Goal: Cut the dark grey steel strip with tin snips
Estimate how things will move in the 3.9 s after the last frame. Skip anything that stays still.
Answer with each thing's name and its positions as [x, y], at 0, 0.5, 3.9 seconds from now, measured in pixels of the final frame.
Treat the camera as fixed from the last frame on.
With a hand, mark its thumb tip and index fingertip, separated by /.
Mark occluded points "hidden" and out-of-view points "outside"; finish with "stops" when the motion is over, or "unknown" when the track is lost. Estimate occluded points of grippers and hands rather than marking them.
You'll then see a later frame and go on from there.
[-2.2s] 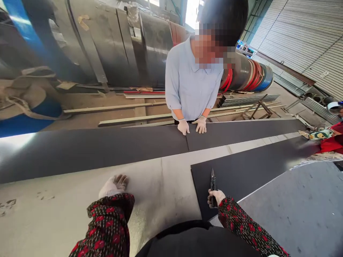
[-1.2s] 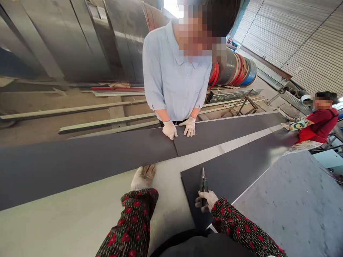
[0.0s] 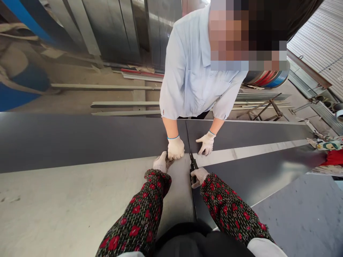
long dark grey steel strip: [94, 139] [93, 139] [106, 138]
left hand: [167, 152]/[168, 153] [171, 156]/[172, 158] [174, 148]/[175, 152]

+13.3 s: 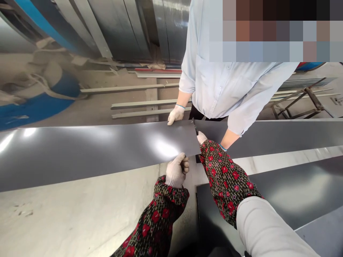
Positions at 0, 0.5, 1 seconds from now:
long dark grey steel strip: [105, 150] [100, 155] [86, 176]
left hand: [184, 153]/[184, 158] [176, 162]/[174, 166] [168, 184]/[167, 189]

